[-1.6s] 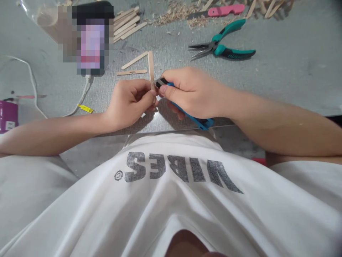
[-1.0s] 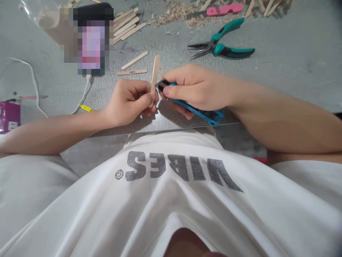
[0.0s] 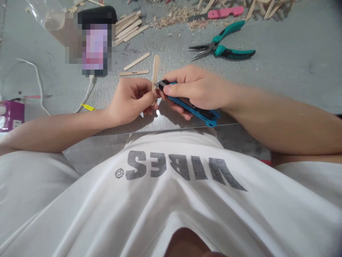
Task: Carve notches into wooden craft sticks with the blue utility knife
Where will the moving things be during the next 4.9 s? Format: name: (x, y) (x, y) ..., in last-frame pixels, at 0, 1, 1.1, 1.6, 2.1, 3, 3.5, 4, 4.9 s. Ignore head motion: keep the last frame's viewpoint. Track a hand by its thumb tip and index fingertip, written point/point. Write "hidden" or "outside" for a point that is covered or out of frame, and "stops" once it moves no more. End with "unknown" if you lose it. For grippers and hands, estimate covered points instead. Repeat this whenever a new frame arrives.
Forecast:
wooden craft stick: (155, 81) (157, 80) (160, 83) (161, 92) (159, 94) (159, 81) (154, 93) (150, 91) (169, 116)
blue utility knife: (187, 104) (185, 77) (184, 78) (179, 92) (174, 91) (197, 65) (202, 63) (203, 61) (187, 89)
left hand: (160, 96)/(152, 103) (162, 97)/(158, 101) (162, 100)/(157, 104) (159, 107)/(155, 110) (163, 104)/(158, 107) (164, 98)/(159, 91) (147, 99)/(145, 104) (136, 89)/(139, 95) (154, 128)/(161, 125)
right hand: (159, 93)/(161, 104) (162, 80)/(169, 82) (163, 85)/(162, 80) (163, 96)/(169, 98) (158, 96)/(162, 91) (173, 64)/(174, 62) (172, 61)/(181, 61) (177, 54)/(181, 59) (164, 102)/(164, 89)

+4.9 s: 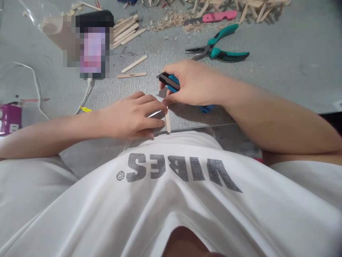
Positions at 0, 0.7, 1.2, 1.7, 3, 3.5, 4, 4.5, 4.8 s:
wooden craft stick: (167, 118) (168, 116) (167, 112) (167, 113) (166, 112) (163, 110) (161, 81) (151, 74) (154, 76)
blue utility knife: (184, 91) (205, 107) (207, 117) (207, 119) hidden (226, 119) (217, 97) (182, 103) (185, 107)
left hand: (153, 130)/(160, 126) (157, 130)/(170, 121) (157, 131)/(176, 115) (161, 133)/(175, 115) (158, 129)/(172, 117) (154, 123)/(165, 117) (164, 126)/(152, 124) (167, 89)/(155, 102) (168, 90)/(154, 105)
right hand: (162, 104)/(162, 91) (173, 100)/(184, 106) (177, 114)/(190, 120) (178, 120)/(189, 120) unknown

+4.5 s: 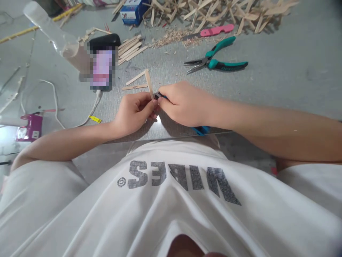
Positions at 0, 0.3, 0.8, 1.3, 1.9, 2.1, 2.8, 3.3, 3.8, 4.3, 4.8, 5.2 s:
wooden craft stick: (150, 88) (153, 90) (152, 93) (152, 91) (152, 90) (152, 90) (154, 92) (155, 95) (153, 92) (152, 89) (152, 90) (152, 96)
blue utility knife: (181, 113) (183, 116) (187, 118) (182, 117) (182, 118) (183, 118) (184, 120) (187, 124) (185, 120) stops
left hand: (165, 100)/(155, 112) (166, 102)/(154, 114) (165, 105)/(154, 114) (162, 104)/(154, 113) (156, 103)/(155, 111) (157, 104)/(155, 111) (159, 105)/(157, 113) (158, 108)/(155, 118) (163, 106)/(156, 117) (162, 103)/(156, 112) (160, 104)/(156, 113) (156, 109)/(150, 78)
right hand: (159, 102)/(167, 107) (156, 104)/(164, 112) (152, 107)/(162, 116) (157, 105)/(163, 112) (157, 104)/(162, 112) (155, 105)/(162, 112) (160, 105)/(163, 113) (155, 110)/(164, 115) (158, 107)/(162, 115) (156, 104)/(161, 111) (154, 107)/(162, 114) (154, 107)/(160, 112)

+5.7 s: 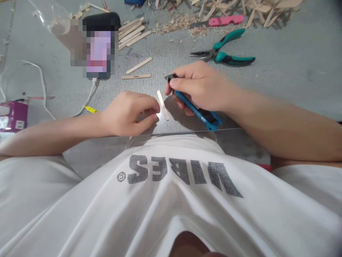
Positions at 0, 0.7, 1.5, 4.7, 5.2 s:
wooden craft stick: (163, 105) (160, 111) (166, 115) hidden (149, 81)
blue utility knife: (194, 104) (198, 97) (208, 116) hidden (190, 110)
left hand: (154, 118)/(156, 119) (155, 105)/(156, 109) (156, 133)/(175, 120) (164, 130)/(155, 124) (163, 97)/(161, 107)
right hand: (170, 87)/(168, 95) (174, 78)/(172, 89) (172, 116)/(188, 116) unknown

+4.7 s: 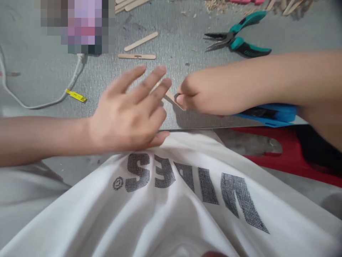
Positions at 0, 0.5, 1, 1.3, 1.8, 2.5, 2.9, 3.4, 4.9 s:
wooden craft stick: hidden (160, 59) (164, 69) (164, 70) (164, 69) (165, 72) (166, 71) (186, 89) (186, 89)
blue utility knife: hidden (205, 105) (208, 108) (206, 109) (203, 104) (202, 108) (200, 107) (199, 79) (169, 75)
teal-handled needle-nose pliers: (235, 41) (235, 41) (235, 41) (235, 41) (235, 41) (235, 41) (235, 41) (235, 41) (254, 10)
left hand: (171, 127)/(159, 119) (172, 85)/(168, 98) (168, 93)/(167, 106) (168, 94)/(167, 107) (166, 89)/(165, 101) (166, 92)/(167, 104) (168, 95)/(166, 105) (166, 93)/(152, 100) (182, 76)/(162, 76)

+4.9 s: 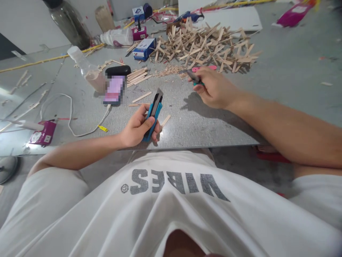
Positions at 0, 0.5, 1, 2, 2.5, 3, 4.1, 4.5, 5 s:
blue utility knife: (153, 116) (155, 118) (156, 118) (155, 116) (157, 117) (156, 119) (152, 118) (161, 121) (161, 122)
teal-handled needle-nose pliers: (200, 81) (184, 104) (182, 105) (181, 106) (182, 107) (182, 104) (191, 89) stops
left hand: (158, 116)/(152, 116) (161, 117)/(155, 106) (162, 115)/(156, 103) (161, 115)/(155, 103) (161, 117)/(156, 104) (160, 116)/(157, 101) (161, 115)/(155, 102) (170, 145)/(156, 91) (168, 142)/(162, 96)
right hand: (190, 86)/(187, 86) (170, 105)/(179, 109) (166, 106)/(180, 112) (174, 114)/(175, 113) (170, 115)/(177, 114) (166, 117)/(177, 115) (129, 45)/(134, 49) (186, 91)/(190, 89) (181, 92)/(185, 84)

